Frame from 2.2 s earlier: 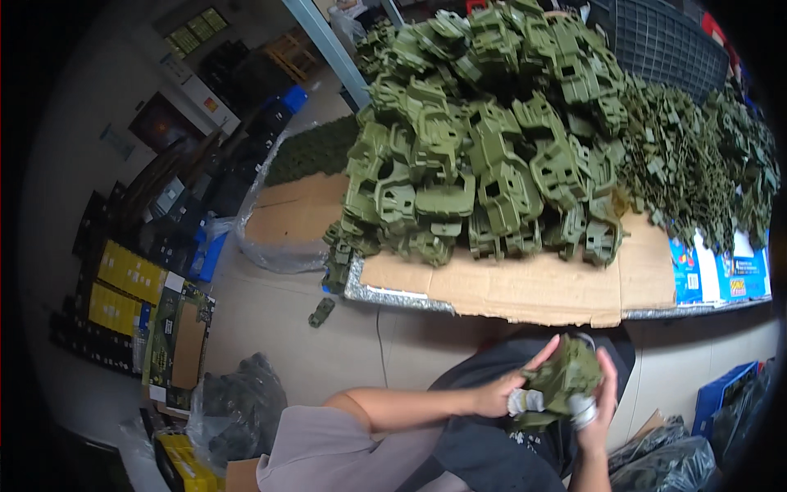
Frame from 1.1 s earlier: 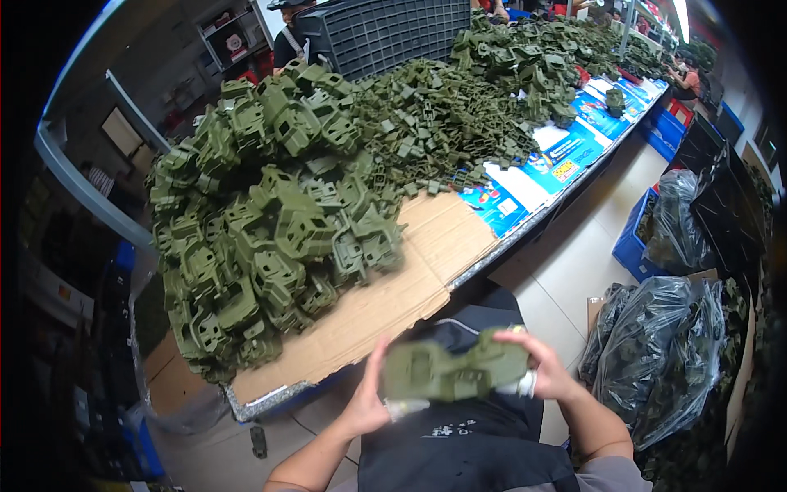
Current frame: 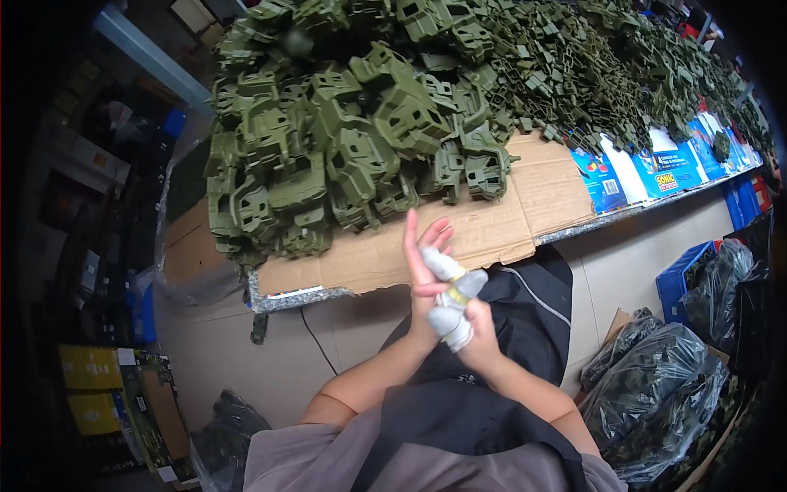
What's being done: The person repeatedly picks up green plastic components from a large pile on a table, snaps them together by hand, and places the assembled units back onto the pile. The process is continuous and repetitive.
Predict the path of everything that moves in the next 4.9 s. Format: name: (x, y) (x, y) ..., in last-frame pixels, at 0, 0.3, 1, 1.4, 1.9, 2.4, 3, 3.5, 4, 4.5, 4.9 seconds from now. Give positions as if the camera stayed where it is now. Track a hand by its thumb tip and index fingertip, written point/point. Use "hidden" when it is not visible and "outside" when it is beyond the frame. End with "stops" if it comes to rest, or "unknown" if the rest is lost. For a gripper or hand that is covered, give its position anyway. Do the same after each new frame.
green plastic toy chassis: hidden hidden hidden hidden (513, 157) (503, 324) (422, 296) (429, 315) (454, 347) (460, 352) (444, 336)
green plastic jeep upper shell: (483, 160) (483, 160) (483, 160) (483, 160) (519, 146) (511, 301) (591, 148) (565, 170) stops
small green plastic axle piece: hidden hidden hidden hidden hidden (513, 174) (513, 174) (510, 174) (499, 329) (498, 328) (474, 302)
left hand: (466, 265)/(408, 211) (449, 274)/(387, 229) (452, 306)/(356, 252) (419, 294)/(331, 235) (454, 242)/(463, 209) (491, 344)/(479, 270) (407, 309)/(420, 267) (436, 329)/(431, 261) (463, 352)/(479, 315) (472, 373)/(483, 330) (454, 330)/(461, 305)
right hand: (432, 312)/(425, 283) (446, 300)/(440, 285) (441, 338)/(437, 318) (427, 328)/(439, 239) (550, 185)/(552, 163) (553, 308)/(565, 273) (598, 211)/(604, 166) (520, 193)/(523, 186) (503, 349)/(504, 335) (511, 353)/(498, 335) (529, 221)/(508, 201)

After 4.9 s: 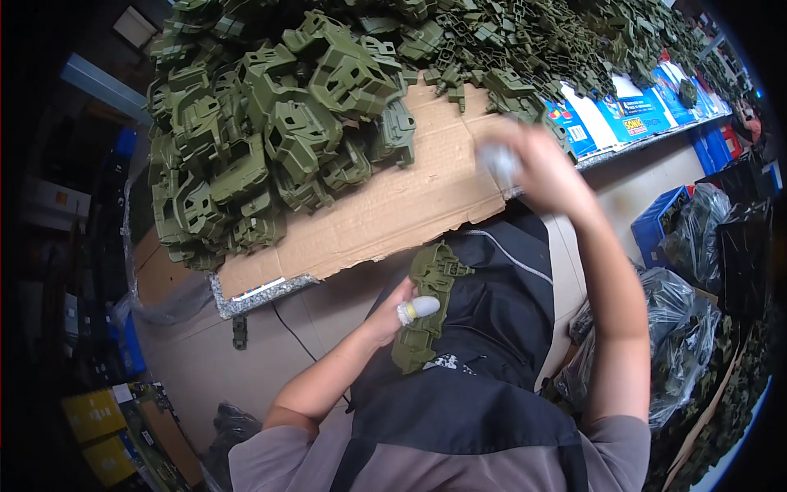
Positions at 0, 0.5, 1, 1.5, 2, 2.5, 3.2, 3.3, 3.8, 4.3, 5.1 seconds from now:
green plastic toy chassis: (425, 307) (422, 308) (438, 320) (439, 321) (449, 307) (422, 222) (404, 246) (405, 261) (408, 288) (422, 357) (440, 339)
green plastic jeep upper shell: (519, 101) (519, 101) (519, 101) (519, 101) (519, 101) (476, 194) (482, 222) (428, 238) (409, 264) (429, 347) (439, 328)
small green plastic axle piece: (453, 267) (438, 269) (451, 279) (455, 283) (481, 271) hidden hidden hidden hidden hidden hidden
small green plastic axle piece: hidden (478, 164) (454, 350) (448, 355) (457, 354) hidden hidden hidden hidden hidden hidden
left hand: (436, 300)/(439, 272) (412, 298)/(437, 301) (429, 299)/(442, 292) (431, 298)/(445, 294) (435, 292)/(451, 273) (450, 240)/(397, 189) (395, 258)/(394, 228) (405, 261)/(385, 228) (409, 278)/(388, 241) (437, 363)/(464, 318) (406, 357)/(402, 300)
right hand: (502, 174)/(477, 155) (484, 189)/(486, 167) (477, 360)/(471, 355) (466, 361)/(462, 356) (532, 214)/(529, 172) (487, 277)/(501, 235) (490, 297)/(506, 264) (472, 310)/(481, 277) (470, 315)/(460, 274) (478, 357)/(467, 323) (492, 333)/(483, 297)

